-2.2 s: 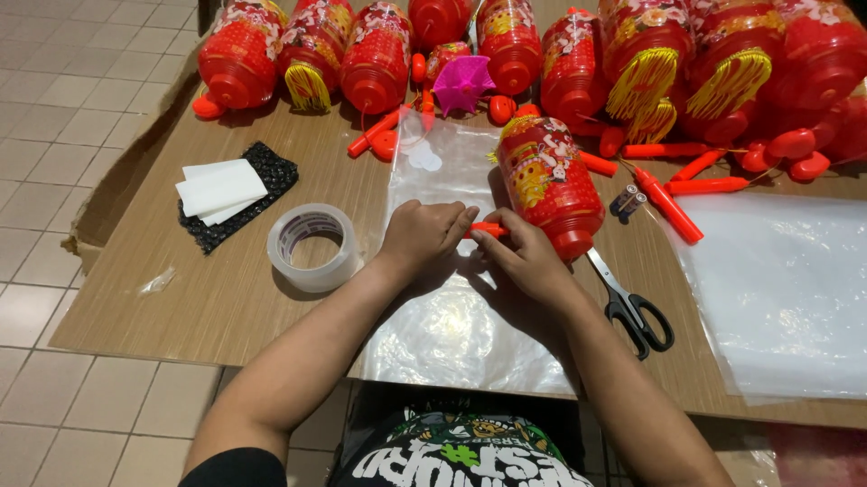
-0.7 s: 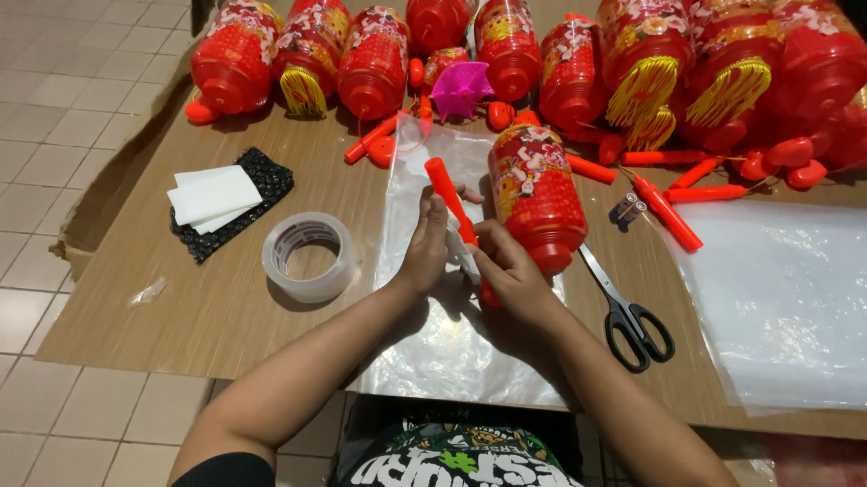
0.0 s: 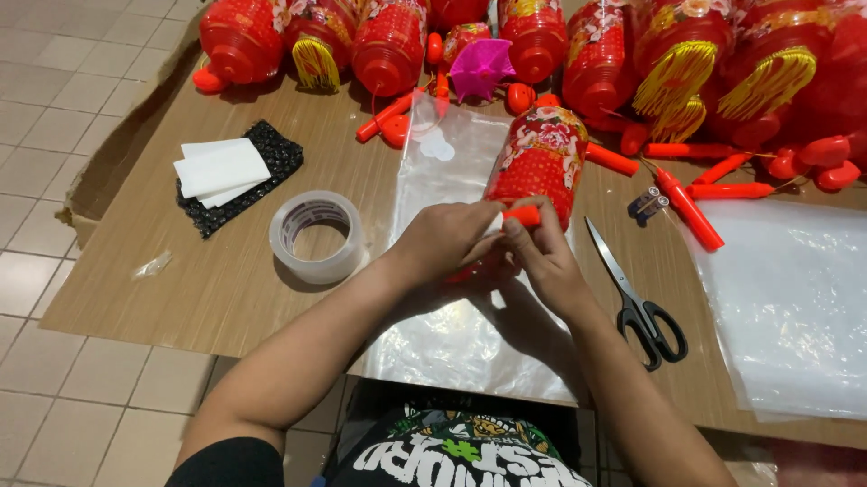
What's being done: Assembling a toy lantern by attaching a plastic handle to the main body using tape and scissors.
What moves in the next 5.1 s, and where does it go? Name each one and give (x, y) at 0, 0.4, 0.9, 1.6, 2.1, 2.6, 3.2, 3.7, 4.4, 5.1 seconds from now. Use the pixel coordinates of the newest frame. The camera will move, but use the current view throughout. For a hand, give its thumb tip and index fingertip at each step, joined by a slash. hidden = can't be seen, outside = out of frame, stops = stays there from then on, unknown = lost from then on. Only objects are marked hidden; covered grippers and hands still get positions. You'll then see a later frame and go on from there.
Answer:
red floral toy lantern: (536, 169) (538, 165) (523, 155) (515, 157) (521, 156) (521, 156) (521, 156) (521, 156) (524, 146) (504, 145)
red plastic lantern handle: (509, 218) (512, 221) (509, 210) (493, 243) (492, 231) (493, 234) (497, 226) (470, 236) (479, 299) (520, 281)
crumpled white tissue: (493, 225) (487, 215) (478, 211) (466, 204) (449, 199) (429, 179) (406, 157) (465, 173) (489, 188) (505, 201)
left hand: (505, 236)/(503, 210) (500, 221)/(486, 216) (458, 175)/(460, 162) (464, 189)/(443, 221) (453, 166)/(429, 214) (465, 175)/(434, 212) (380, 134)/(403, 163) (440, 167)/(457, 186) (491, 211)/(489, 189) (506, 232)/(518, 211)
right hand: (513, 224)/(505, 214) (528, 210)/(524, 212) (534, 207)/(534, 201) (492, 238)/(475, 243) (485, 247)/(488, 220) (488, 241)/(484, 227) (500, 240)/(500, 222) (475, 261)/(480, 246) (500, 230)/(490, 193) (534, 208)/(502, 209)

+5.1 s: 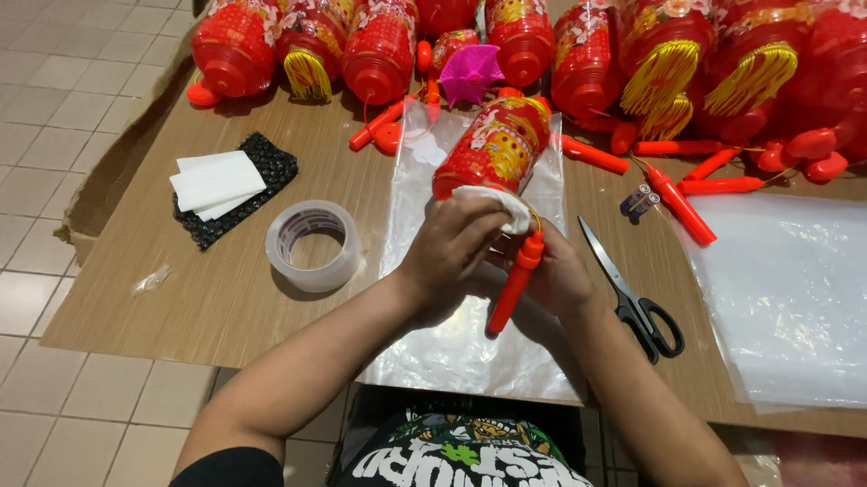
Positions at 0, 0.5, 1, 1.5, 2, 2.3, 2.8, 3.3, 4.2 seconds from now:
red floral toy lantern: (493, 152) (488, 145) (483, 142) stops
red plastic lantern handle: (515, 284) (495, 284) (474, 305) (478, 298) (475, 302) (471, 307) (479, 317) (475, 323) (478, 311)
crumpled white tissue: (497, 206) (476, 213) (488, 197) (481, 183) (479, 185) (498, 202) (502, 213) (496, 214) (463, 218)
left hand: (500, 236)/(510, 215) (483, 211)/(476, 209) (494, 230)/(501, 210) (478, 203)/(480, 195) (478, 205)/(479, 198) (494, 228)/(500, 205) (505, 250)/(513, 226) (506, 243)/(514, 217) (474, 198)/(465, 208)
right hand: (526, 212)/(495, 213) (509, 222)/(503, 184) (493, 236)/(481, 203) (498, 229)/(494, 185) (500, 229)/(494, 188) (500, 239)/(503, 202) (519, 227)/(522, 200) (503, 249)/(519, 200) (465, 275)/(476, 227)

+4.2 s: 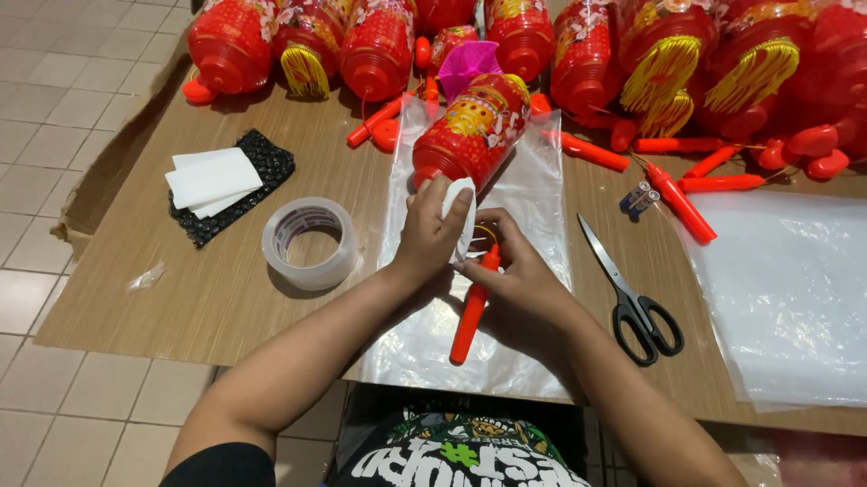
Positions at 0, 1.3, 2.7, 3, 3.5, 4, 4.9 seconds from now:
red floral toy lantern: (471, 131) (471, 131) (490, 164) (499, 169) (523, 166) (561, 150) (552, 161)
red plastic lantern handle: (474, 308) (491, 305) (499, 361) (499, 361) (551, 381) (544, 348) (547, 360)
crumpled white tissue: (461, 214) (473, 219) (418, 145) (494, 182) (482, 183) (476, 195) (472, 186)
left hand: (471, 194)/(462, 204) (486, 215)/(478, 202) (427, 166)/(421, 147) (502, 230)/(506, 189) (485, 227)/(489, 200) (483, 208)/(482, 208) (473, 193)/(471, 193)
right hand: (462, 272)/(473, 223) (483, 241)/(492, 211) (525, 197)/(543, 179) (539, 174)/(525, 176) (569, 164)/(512, 167) (591, 162)/(546, 154) (574, 167)/(546, 158)

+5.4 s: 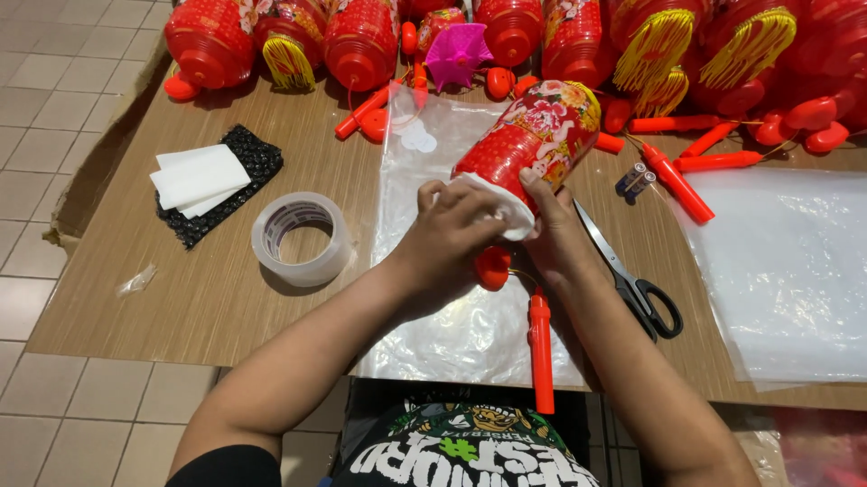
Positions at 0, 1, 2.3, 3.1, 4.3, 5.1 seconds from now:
red floral toy lantern: (531, 149) (534, 152) (530, 155) (566, 131) (482, 168) (463, 191)
red plastic lantern handle: (540, 352) (551, 340) (550, 335) (554, 334) (579, 360) (579, 360)
crumpled white tissue: (499, 203) (503, 197) (482, 177) (497, 234) (488, 176) (478, 161)
left hand: (504, 246)/(508, 231) (499, 235)/(503, 220) (480, 204)/(485, 196) (494, 207)/(500, 207) (488, 221)/(500, 199) (478, 198)/(489, 175)
right hand: (518, 166)/(531, 172) (544, 158)/(511, 168) (554, 155)/(513, 158) (574, 142)/(548, 134) (509, 201)/(512, 155) (473, 272)/(495, 175)

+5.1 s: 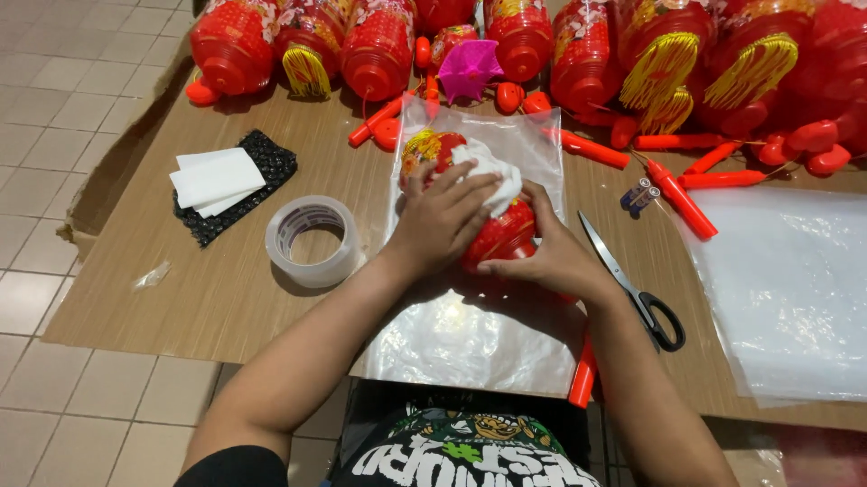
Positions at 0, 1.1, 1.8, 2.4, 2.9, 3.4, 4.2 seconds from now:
red floral toy lantern: (474, 203) (464, 188) (462, 191) (470, 210) (471, 212) (462, 208) (461, 209)
crumpled white tissue: (489, 174) (496, 207) (503, 210) (454, 162) (454, 162) (473, 176) (451, 159)
left hand: (488, 211)/(499, 188) (511, 250)/(513, 227) (513, 231)/(519, 203) (465, 180)/(466, 162) (462, 179)/(461, 159) (485, 197)/(485, 177) (463, 172)/(457, 158)

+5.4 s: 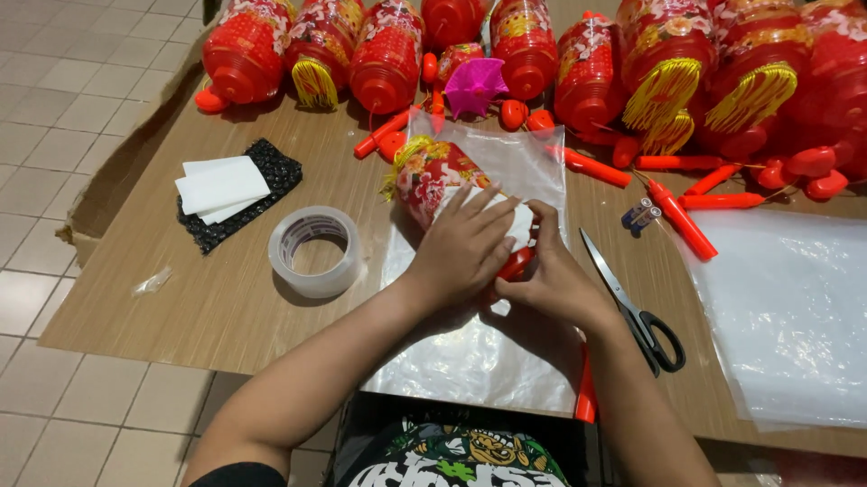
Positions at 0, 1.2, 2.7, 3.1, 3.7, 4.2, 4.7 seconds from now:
red floral toy lantern: (458, 203) (465, 227) (459, 228) (454, 216) (462, 204) (466, 227) (467, 227)
crumpled white tissue: (504, 216) (435, 161) (429, 161) (494, 210) (509, 224) (462, 180) (476, 193)
left hand: (513, 238)/(514, 211) (438, 175)/(434, 162) (442, 176)/(434, 158) (506, 232)/(503, 207) (519, 253)/(522, 218) (471, 198)/(466, 173) (485, 212)/(480, 190)
right hand: (491, 292)/(524, 212) (489, 302)/(511, 217) (486, 309)/(503, 222) (489, 302)/(510, 222) (487, 292)/(525, 207) (479, 308)/(506, 220) (481, 309)/(506, 220)

